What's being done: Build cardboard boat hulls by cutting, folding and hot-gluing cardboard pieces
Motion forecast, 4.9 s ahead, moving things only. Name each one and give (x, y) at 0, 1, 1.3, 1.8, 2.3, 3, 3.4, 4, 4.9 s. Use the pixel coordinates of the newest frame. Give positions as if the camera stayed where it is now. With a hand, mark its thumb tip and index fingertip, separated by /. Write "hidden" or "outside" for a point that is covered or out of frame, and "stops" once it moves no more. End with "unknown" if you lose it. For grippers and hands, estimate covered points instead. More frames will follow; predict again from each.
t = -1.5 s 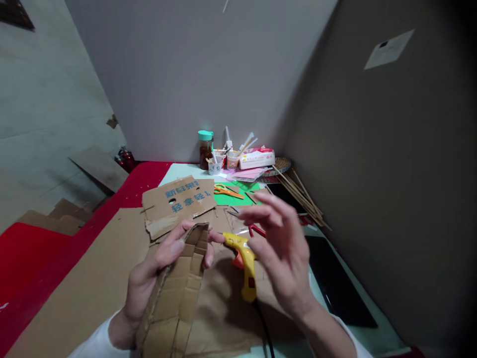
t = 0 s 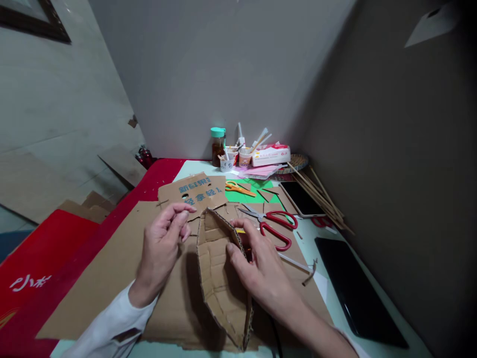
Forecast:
cardboard boat hull: (223, 278) (224, 262) (221, 268) (215, 285) (216, 287) (225, 281) (228, 273) (217, 277) (220, 289)
left hand: (189, 210)/(194, 211) (193, 220)/(192, 225) (197, 212)/(202, 211) (216, 230)/(219, 229) (196, 216)/(194, 211) (203, 224)/(197, 246) (200, 222)/(204, 230) (206, 250)/(218, 247) unknown
right hand: (231, 244)/(227, 230) (229, 236)/(230, 224) (229, 239)/(229, 232) (226, 239)/(222, 240) (229, 235)/(230, 239) (231, 237)/(230, 240) (236, 238)/(231, 237) (237, 257)/(229, 250) (239, 266)/(226, 270)

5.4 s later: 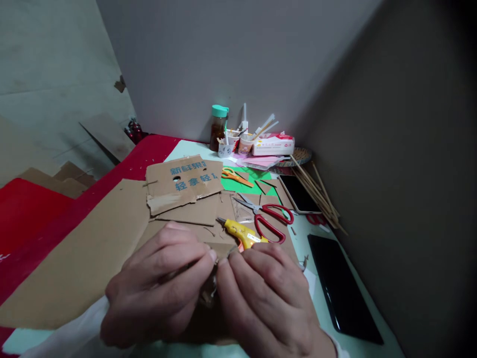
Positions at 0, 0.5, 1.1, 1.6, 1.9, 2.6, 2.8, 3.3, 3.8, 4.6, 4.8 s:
cardboard boat hull: (209, 298) (220, 284) (208, 290) (211, 291) (210, 280) (204, 279) (202, 276) (207, 280) (188, 275) stops
right hand: (233, 287)/(210, 272) (241, 253)/(231, 245) (246, 218)/(247, 223) (242, 221)/(243, 224) (243, 219)/(243, 223) (236, 226)/(235, 229) (232, 223)/(232, 228) (231, 219)/(237, 215) (250, 208)/(248, 213) (246, 235)/(257, 261) (230, 235)/(236, 253)

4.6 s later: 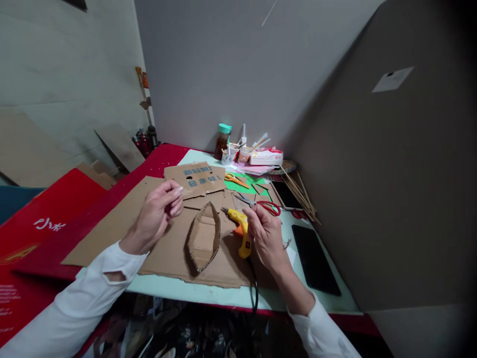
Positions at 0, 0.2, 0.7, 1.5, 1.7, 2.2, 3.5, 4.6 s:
cardboard boat hull: (203, 239) (203, 239) (212, 244) (227, 220) (228, 222) (226, 222) (214, 232) (213, 240)
left hand: (187, 188)/(177, 198) (183, 196)/(173, 213) (200, 192)/(194, 196) (231, 213)/(233, 209) (224, 218)/(227, 209) (224, 216)/(224, 209) (218, 210)/(223, 209) (217, 211)/(223, 213)
right hand: (245, 208)/(252, 228) (234, 209)/(238, 222) (219, 219)/(216, 216) (240, 198)/(241, 208) (239, 200)/(233, 205) (235, 201)/(229, 206) (223, 214)/(221, 222) (220, 220)/(218, 226)

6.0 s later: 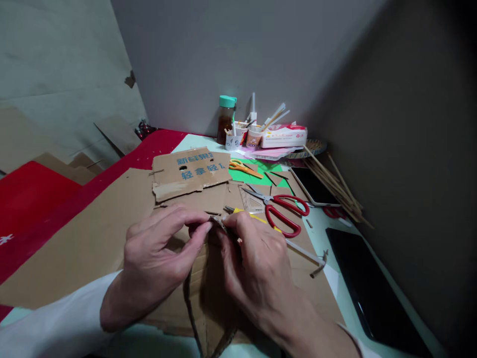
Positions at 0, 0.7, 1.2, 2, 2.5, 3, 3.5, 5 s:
cardboard boat hull: (211, 288) (261, 279) (272, 272) (217, 220) (220, 211) (225, 214) (222, 216) (217, 205)
left hand: (204, 222)/(210, 224) (197, 187)/(185, 187) (227, 228)/(227, 223) (214, 226)/(227, 197) (216, 222)/(223, 187) (217, 230)/(228, 195) (217, 224)/(227, 193) (213, 218)/(220, 187)
right hand: (227, 236)/(221, 245) (241, 202)/(244, 206) (253, 196)/(239, 199) (249, 193)/(238, 190) (229, 218)/(251, 179) (235, 220)/(247, 182) (259, 198)/(254, 164) (243, 214)/(250, 203)

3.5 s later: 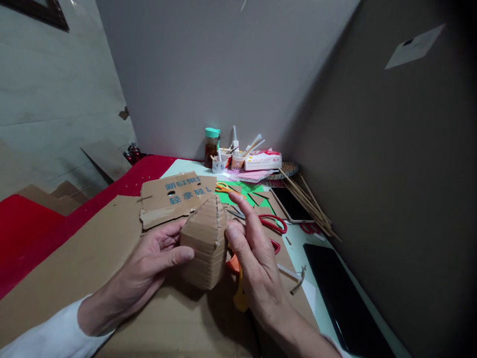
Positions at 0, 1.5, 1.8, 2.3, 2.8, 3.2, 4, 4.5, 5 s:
cardboard boat hull: (204, 242) (200, 231) (198, 231) (185, 220) (189, 230) (199, 239) (183, 257) (207, 235) (213, 228)
left hand: (200, 249)/(210, 219) (197, 244)/(203, 214) (198, 247)/(197, 223) (192, 239)/(189, 226) (182, 255)/(178, 228) (192, 261)/(192, 240) (187, 257)/(190, 255) (185, 279)/(188, 284) (145, 229)/(174, 214)
right hand: (233, 224)/(230, 194) (222, 238)/(225, 229) (221, 240)/(221, 238) (238, 226)/(234, 230) (237, 249)/(240, 271) (222, 241)/(216, 222) (195, 266)/(193, 275) (201, 280)/(185, 276) (211, 256)/(197, 256)

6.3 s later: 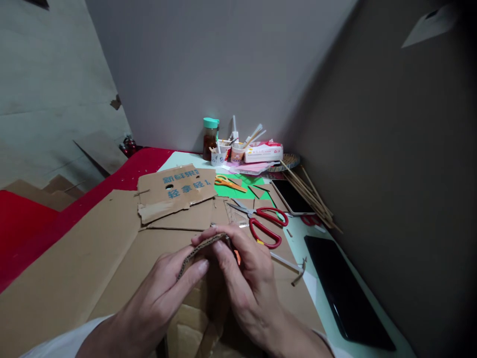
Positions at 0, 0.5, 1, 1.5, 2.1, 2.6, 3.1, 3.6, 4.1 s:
cardboard boat hull: (200, 298) (200, 303) (198, 306) (185, 279) (175, 294) (180, 286) (193, 289) (206, 294) (212, 299)
left hand: (207, 258)/(219, 248) (207, 255)/(220, 239) (202, 259)/(221, 247) (186, 228)/(189, 215) (176, 230)/(189, 227) (179, 225)/(191, 212) (166, 211)/(171, 220) (188, 226)/(190, 230) (188, 241)/(195, 241)
right hand: (218, 244)/(201, 240) (219, 242)/(207, 217) (214, 257)/(194, 247) (201, 251)/(212, 212) (194, 265)/(184, 230) (199, 262)/(191, 230) (203, 255)/(194, 258) (208, 252)/(202, 255) (209, 255)/(200, 255)

